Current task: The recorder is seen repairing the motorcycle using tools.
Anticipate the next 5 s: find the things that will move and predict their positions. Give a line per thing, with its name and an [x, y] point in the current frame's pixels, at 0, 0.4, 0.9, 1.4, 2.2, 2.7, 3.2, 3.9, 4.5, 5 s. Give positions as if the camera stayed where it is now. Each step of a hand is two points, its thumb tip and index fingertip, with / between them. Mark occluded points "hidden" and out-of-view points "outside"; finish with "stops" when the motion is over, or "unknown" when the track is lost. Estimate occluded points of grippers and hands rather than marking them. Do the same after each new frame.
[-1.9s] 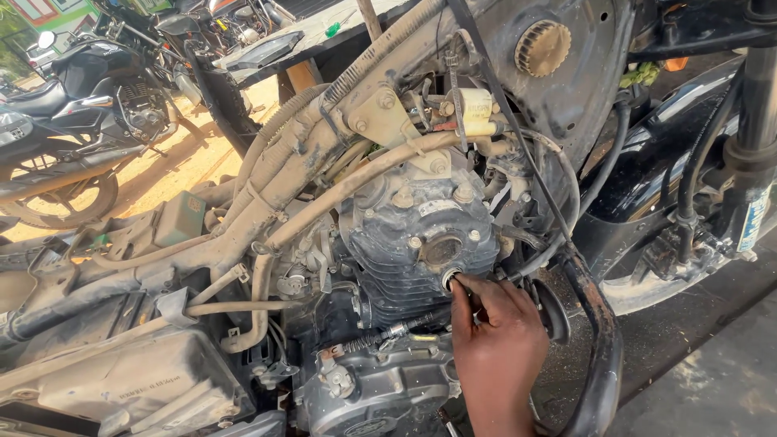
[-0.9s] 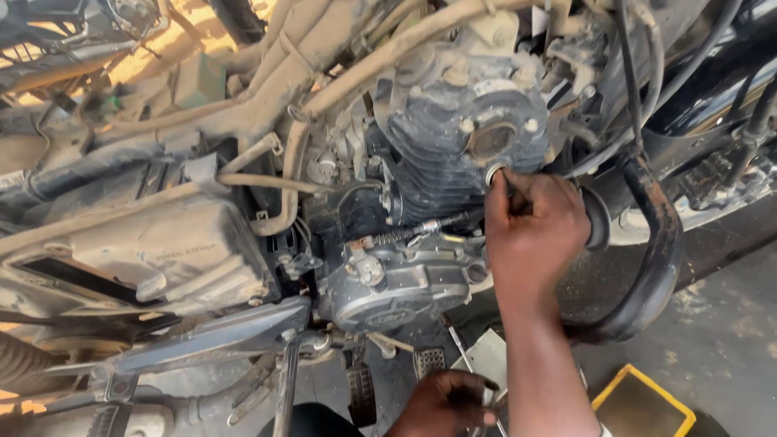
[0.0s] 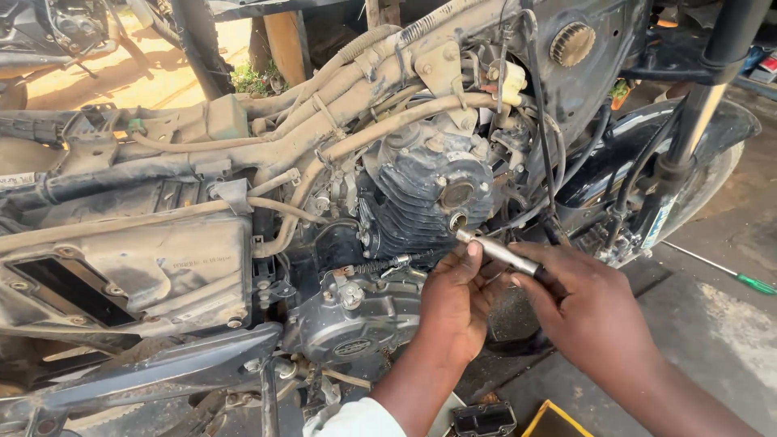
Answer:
silver tubular spark plug socket wrench: [500, 254] [473, 240] [470, 238] [469, 235] [468, 236] [476, 235] stops
left hand: [473, 248]/[483, 248] [459, 248]/[472, 244] [449, 232]/[470, 228] [451, 222]/[469, 230] [459, 231]/[467, 235] [459, 223]/[469, 231] [460, 231]/[475, 233] [462, 235]/[477, 235] [459, 236]/[475, 237] [456, 239]/[476, 236]
right hand: [511, 286]/[509, 247] [503, 276]/[488, 242] [463, 255]/[477, 219] [472, 253]/[485, 230] [469, 252]/[491, 238] [475, 253]/[497, 241] [482, 246]/[508, 252] [476, 244]/[508, 263] [483, 248]/[505, 246] [472, 250]/[502, 259]

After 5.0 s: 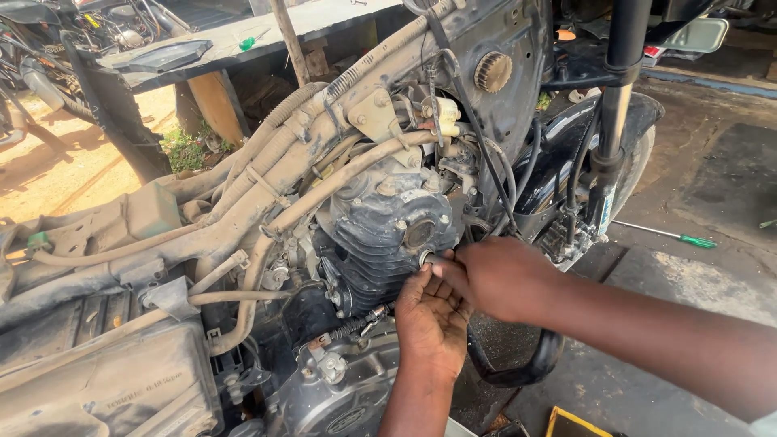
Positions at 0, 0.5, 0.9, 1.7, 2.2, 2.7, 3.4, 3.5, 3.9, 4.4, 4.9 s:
right hand: [440, 275]/[472, 276] [468, 276]/[469, 253] [463, 280]/[468, 260] [456, 285]/[466, 254] [455, 279]/[468, 258] [452, 276]/[473, 268] [462, 284]/[475, 259] [446, 263]/[476, 269] [453, 268]/[471, 262] [443, 257]/[472, 275] [441, 268]/[477, 280]

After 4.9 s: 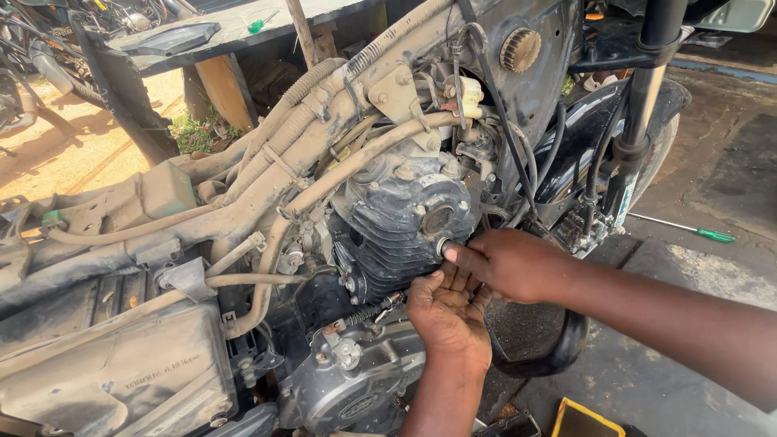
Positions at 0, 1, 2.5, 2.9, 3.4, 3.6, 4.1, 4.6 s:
silver tubular spark plug socket wrench: [452, 251] [458, 247] [461, 253] [462, 248] [461, 246] [459, 245] [469, 255] [461, 251]
left hand: [434, 270]/[460, 259] [423, 279]/[451, 258] [437, 250]/[467, 242] [445, 246]/[459, 254] [448, 249]/[458, 255] [445, 248]/[466, 249] [441, 242]/[480, 228] [442, 250]/[481, 221]
right hand: [451, 261]/[488, 273] [449, 261]/[479, 256] [460, 246]/[487, 270] [470, 266]/[490, 251] [480, 273]/[484, 241] [462, 255]/[483, 263] [472, 285]/[497, 273] [482, 273]/[488, 247]

